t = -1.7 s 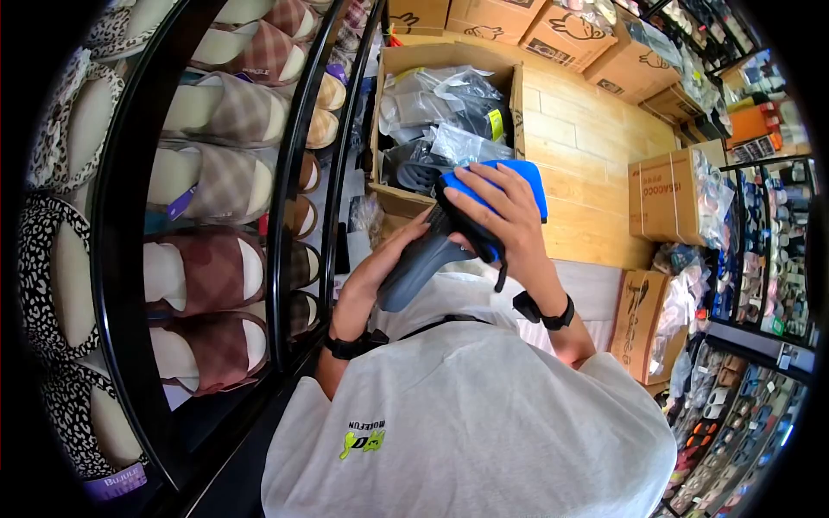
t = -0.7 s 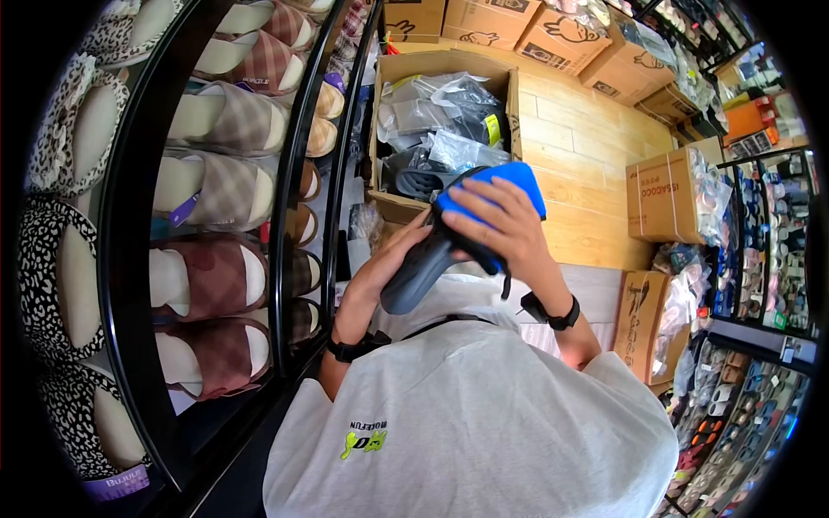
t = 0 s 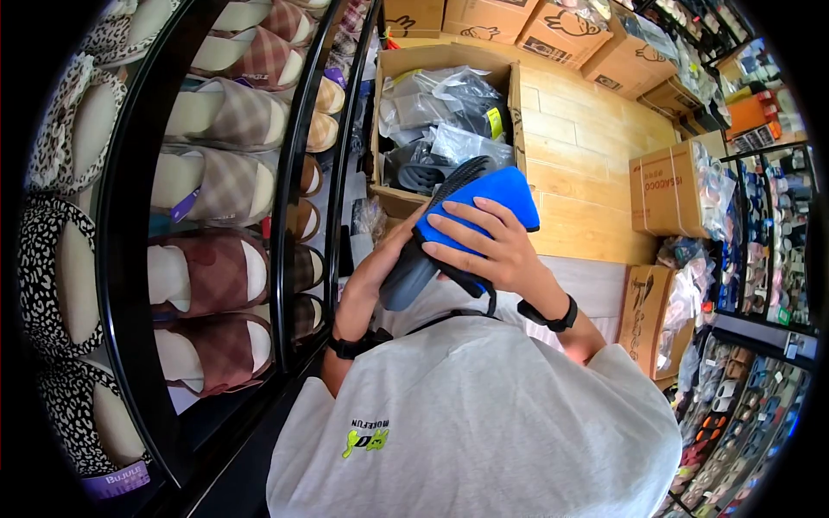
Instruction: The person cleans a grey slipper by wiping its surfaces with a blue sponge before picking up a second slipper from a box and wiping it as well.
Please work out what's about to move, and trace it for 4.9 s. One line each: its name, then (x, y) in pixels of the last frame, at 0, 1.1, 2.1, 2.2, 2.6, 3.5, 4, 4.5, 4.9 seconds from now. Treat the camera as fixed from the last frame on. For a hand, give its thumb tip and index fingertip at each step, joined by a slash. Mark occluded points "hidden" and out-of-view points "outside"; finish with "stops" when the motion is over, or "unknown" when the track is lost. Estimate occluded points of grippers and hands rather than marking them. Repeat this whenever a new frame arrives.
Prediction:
grey slipper: (417, 249) (419, 243) (435, 219) (438, 218) (456, 207) (435, 216) (456, 189) (431, 228) (427, 222)
blue and black sponge: (477, 220) (476, 225) (500, 203) (504, 203) (516, 209) (495, 215) (481, 230) (488, 200) (481, 192)
left hand: (421, 215)/(433, 201) (421, 216)/(433, 202) (434, 192)/(444, 181) (430, 176)/(451, 202) (451, 189)/(453, 183) (425, 168)/(452, 193) (421, 196)/(454, 186) (428, 194)/(454, 193) (425, 191)/(434, 173)
right hand: (447, 261)/(427, 241) (442, 260)/(424, 236) (463, 225)/(458, 187) (468, 224)/(465, 187) (483, 231)/(487, 192) (465, 245)/(449, 217) (452, 257)/(435, 231) (455, 235)/(441, 202) (448, 231)/(433, 195)

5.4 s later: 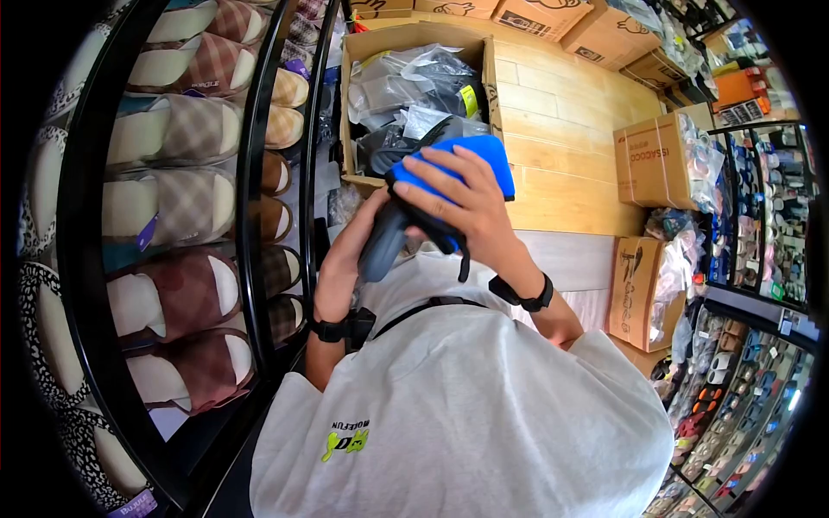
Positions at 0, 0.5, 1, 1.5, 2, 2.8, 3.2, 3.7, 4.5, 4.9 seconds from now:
grey slipper: (395, 211) (413, 174) (411, 176) (399, 222) (379, 222) (385, 225) (390, 226) (403, 229) stops
blue and black sponge: (452, 185) (433, 217) (432, 216) (459, 194) (437, 202) (444, 202) (450, 199) (465, 204) (468, 203) (464, 197)
left hand: (379, 194)/(411, 187) (381, 201)/(404, 180) (370, 211)/(398, 192) (387, 194)/(404, 189) (374, 193)/(396, 186) (378, 202)/(399, 189) (392, 205)/(411, 182) (399, 198)/(415, 187) (394, 208)/(414, 196) (393, 206)/(413, 196)
right hand: (408, 231)/(396, 189) (404, 258)/(382, 233) (409, 253)/(380, 236) (422, 238)/(403, 204) (405, 254)/(380, 228) (410, 246)/(390, 217) (412, 238)/(395, 207) (423, 240)/(410, 205) (430, 239)/(416, 204) (425, 234)/(412, 199)

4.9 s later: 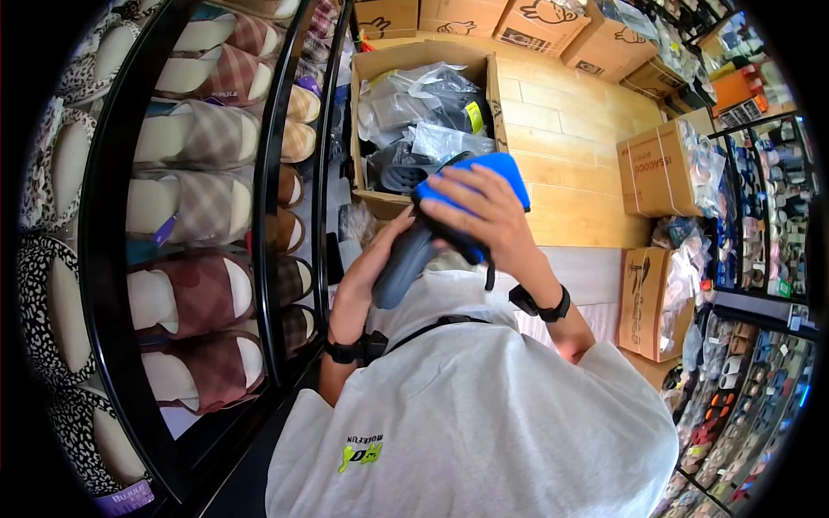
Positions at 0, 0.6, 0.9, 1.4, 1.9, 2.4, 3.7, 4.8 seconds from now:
grey slipper: (417, 237) (400, 249) (414, 238) (394, 244) (400, 247) (404, 251) (390, 222) (439, 200)
blue and black sponge: (473, 201) (455, 219) (467, 205) (450, 229) (454, 218) (453, 215) (443, 196) (504, 132)
left hand: (405, 215)/(423, 206) (394, 203)/(419, 223) (395, 206)/(422, 225) (392, 204)/(420, 225) (382, 207)/(412, 222) (388, 225)/(409, 221) (392, 197)/(408, 179) (414, 169)/(432, 187)
right hand: (437, 237)/(424, 202) (425, 256)/(407, 228) (429, 244)/(416, 208) (429, 265)/(404, 244) (431, 260)/(405, 235) (422, 263)/(399, 232) (434, 235)/(399, 216) (480, 171)/(462, 137)

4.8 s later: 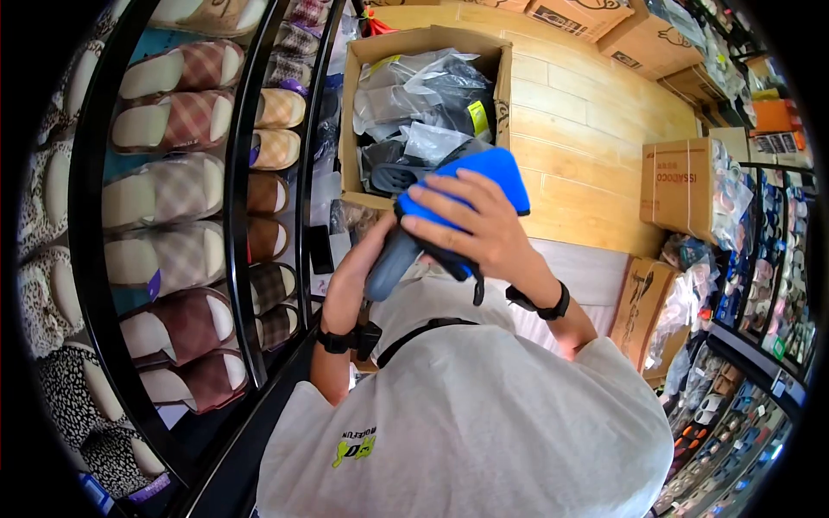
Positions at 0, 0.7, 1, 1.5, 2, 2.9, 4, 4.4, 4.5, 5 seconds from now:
grey slipper: (404, 241) (411, 202) (393, 195) (399, 204) (405, 231) (421, 223) (425, 243) (417, 255) (432, 249) (421, 262)
blue and black sponge: (464, 202) (474, 166) (445, 165) (457, 172) (466, 198) (487, 203) (481, 246) (483, 256) (498, 250) (486, 255)
left hand: (380, 208)/(400, 224) (404, 181)/(423, 172) (397, 162)/(418, 152) (391, 188)/(407, 161) (402, 199)/(417, 190) (414, 192)/(435, 188) (422, 248)/(448, 213) (413, 214)/(434, 236) (414, 218)/(434, 241) (414, 226)/(434, 246)
right hand: (431, 244)/(407, 215) (417, 207)/(410, 162) (406, 209)/(389, 171) (411, 215)/(400, 170) (422, 246)/(407, 209) (456, 236)/(438, 207) (451, 276)/(431, 258) (452, 282)/(437, 260) (456, 273)/(448, 245) (448, 278)/(435, 256)

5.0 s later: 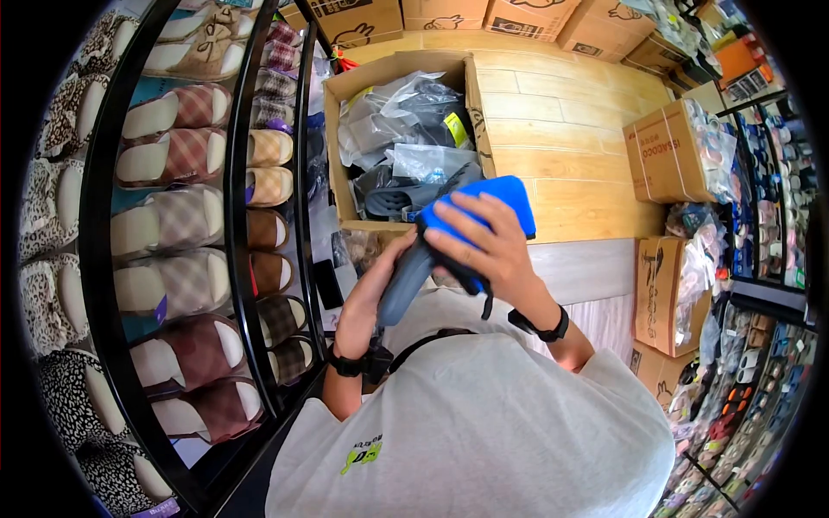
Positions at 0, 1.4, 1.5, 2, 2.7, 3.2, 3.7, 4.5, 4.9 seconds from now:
grey slipper: (418, 255) (418, 269) (419, 270) (398, 294) (404, 300) (400, 316) (401, 323) (412, 289) (342, 285)
blue and black sponge: (477, 225) (471, 244) (472, 246) (452, 279) (454, 273) (444, 291) (450, 300) (478, 267) (474, 254)
left hand: (406, 219)/(429, 238) (399, 236)/(424, 251) (397, 241)/(423, 258) (387, 262)/(412, 257) (391, 275)/(409, 272) (394, 287)/(416, 276) (399, 293)/(419, 275) (381, 287)/(409, 292) (342, 294)/(347, 301)
right hand: (445, 259)/(426, 234) (441, 280)/(423, 255) (436, 282)/(423, 252) (424, 314)/(403, 293) (419, 306)/(403, 281) (419, 324)/(400, 303) (427, 335)/(406, 321) (460, 268)/(465, 234) (461, 254)/(461, 228)

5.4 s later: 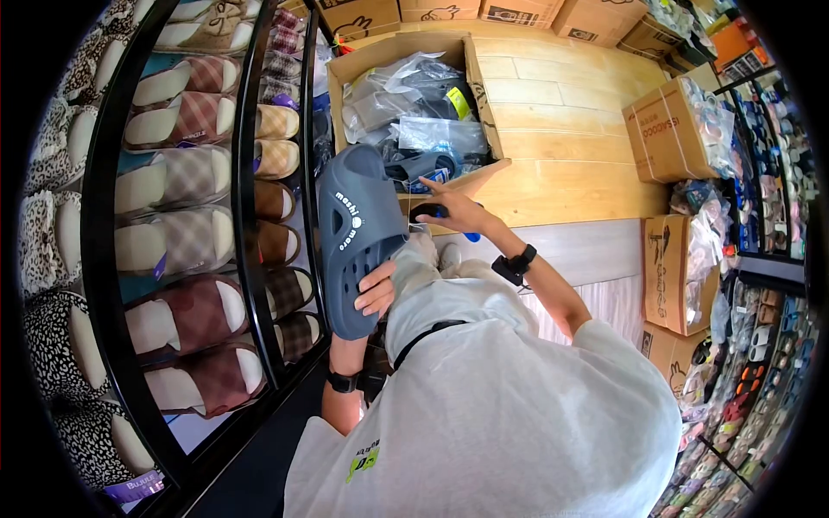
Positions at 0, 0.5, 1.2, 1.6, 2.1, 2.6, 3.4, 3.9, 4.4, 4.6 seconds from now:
grey slipper: (359, 237) (343, 239) (261, 129) (260, 110) (225, 120) (245, 115) (217, 140) (266, 108) (253, 101) (237, 114)
blue and black sponge: (435, 214) (432, 219) (424, 195) (410, 245) (419, 198) (386, 230) (429, 210) (467, 185) (438, 212) (429, 220)
grey slipper with blue tag: (422, 170) (422, 170) (384, 168) (398, 190) (376, 152) (394, 163) (415, 178) (414, 156) (359, 180) (371, 190)
left hand: (349, 253)/(363, 269) (331, 256)/(355, 266) (253, 162)/(292, 170) (247, 141)/(291, 153) (218, 145)/(247, 170) (236, 139)/(269, 160) (221, 160)/(254, 166) (265, 117)/(286, 149) (245, 113)/(270, 142) (234, 120)/(260, 154)
right hand: (420, 220)/(420, 205) (417, 226)/(411, 211) (415, 204)/(395, 183) (401, 255)/(379, 232) (404, 209)/(389, 182) (369, 239)/(357, 218) (413, 210)/(406, 194) (451, 188)/(444, 163) (420, 215)/(413, 194) (411, 225)/(401, 205)

